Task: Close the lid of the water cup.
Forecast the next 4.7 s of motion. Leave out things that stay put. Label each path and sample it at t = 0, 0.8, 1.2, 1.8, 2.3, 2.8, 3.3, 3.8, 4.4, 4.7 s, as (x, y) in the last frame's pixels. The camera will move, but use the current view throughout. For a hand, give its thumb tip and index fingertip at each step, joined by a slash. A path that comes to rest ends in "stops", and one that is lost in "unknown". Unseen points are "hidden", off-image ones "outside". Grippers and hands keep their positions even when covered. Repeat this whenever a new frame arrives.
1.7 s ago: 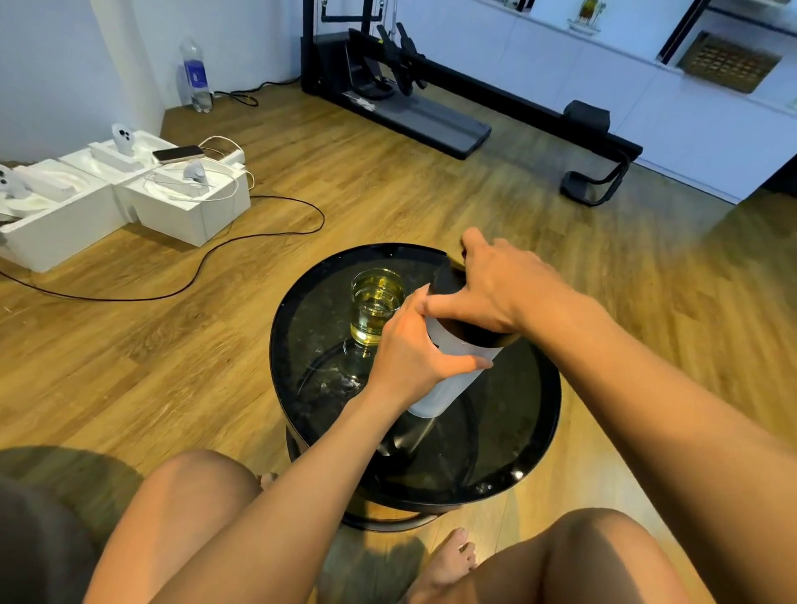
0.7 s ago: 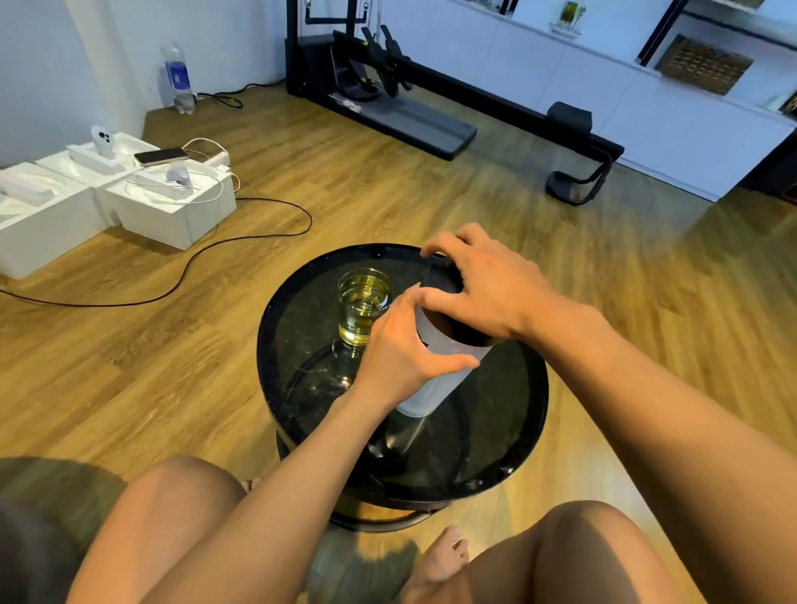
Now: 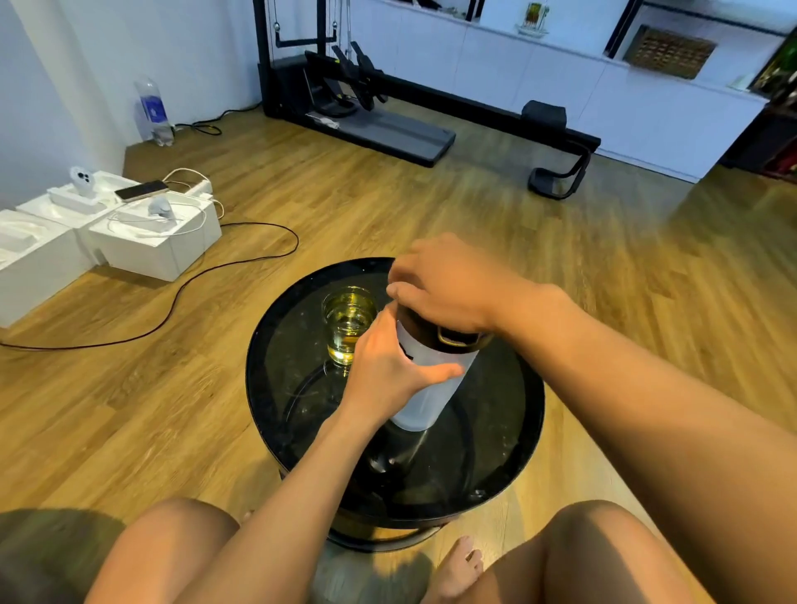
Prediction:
left hand: (462, 367)/(412, 303) (461, 369)/(416, 317) (461, 368)/(418, 316) (463, 370)/(414, 318) (463, 372)/(417, 313) (466, 369)/(416, 319) (463, 366)/(416, 310) (459, 364)/(411, 305) (460, 366)/(414, 313) (470, 363)/(421, 312)
right hand: (394, 281)/(395, 280) (393, 303)/(397, 295) (389, 316)/(394, 302) (395, 295)/(387, 300) (390, 292)/(399, 299) (382, 308)/(389, 293) (395, 309)/(400, 290) (386, 306)/(410, 274) (391, 297)/(413, 274) (399, 293)/(418, 270)

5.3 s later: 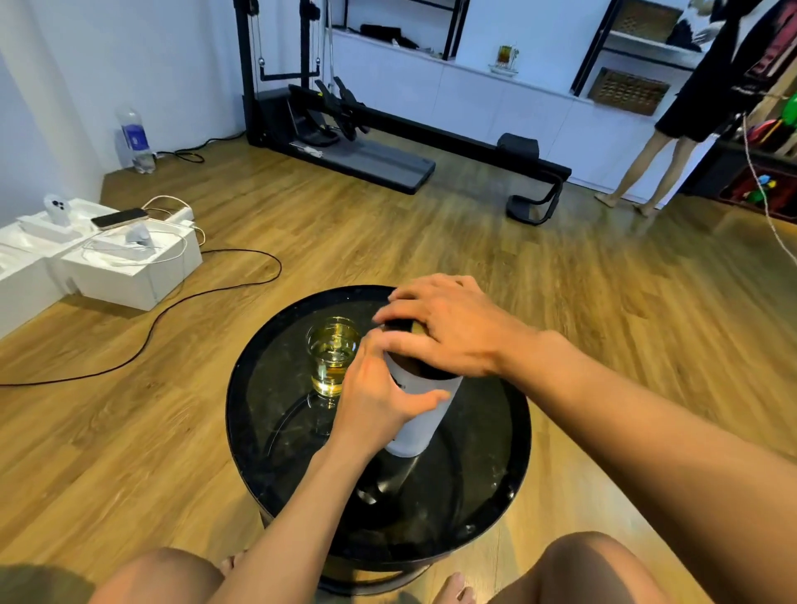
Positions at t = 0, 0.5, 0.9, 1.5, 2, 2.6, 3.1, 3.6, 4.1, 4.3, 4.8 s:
left hand: (444, 390)/(398, 337) (458, 397)/(404, 331) (449, 396)/(405, 337) (452, 393)/(410, 335) (453, 395)/(411, 333) (451, 397)/(404, 332) (453, 394)/(411, 333) (458, 393)/(409, 341) (449, 391)/(405, 347) (447, 400)/(415, 371) (447, 388)/(403, 338)
right hand: (375, 323)/(375, 311) (379, 308)/(389, 306) (366, 316)/(386, 318) (389, 303)/(394, 305) (387, 336)/(394, 315) (380, 313)/(399, 307) (385, 327)/(393, 312) (382, 331)/(394, 319) (365, 326)/(377, 319) (388, 348)/(373, 334) (374, 331)/(372, 315)

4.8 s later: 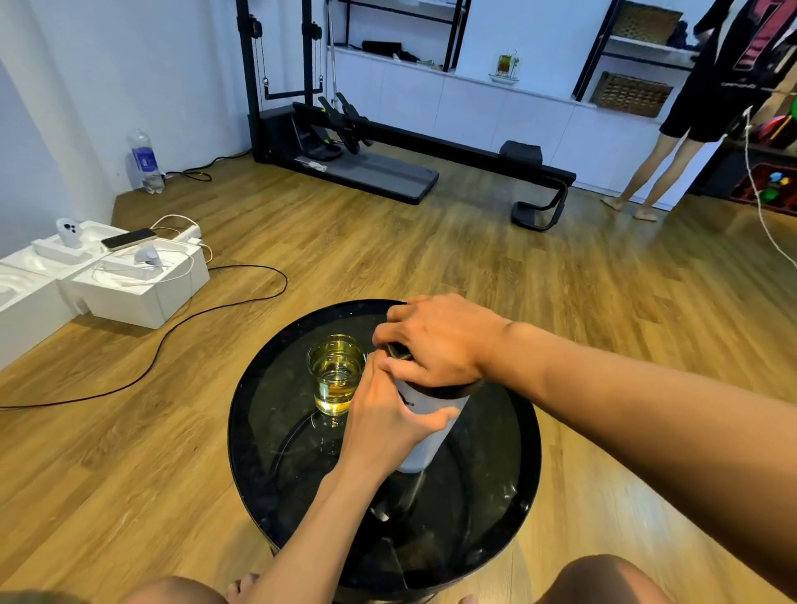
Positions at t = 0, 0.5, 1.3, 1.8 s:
left hand: (450, 408)/(405, 357) (451, 412)/(403, 351) (476, 413)/(418, 349) (472, 409)/(421, 351)
right hand: (373, 352)/(372, 334) (372, 339)/(375, 336) (388, 317)/(401, 321) (399, 314)/(413, 314)

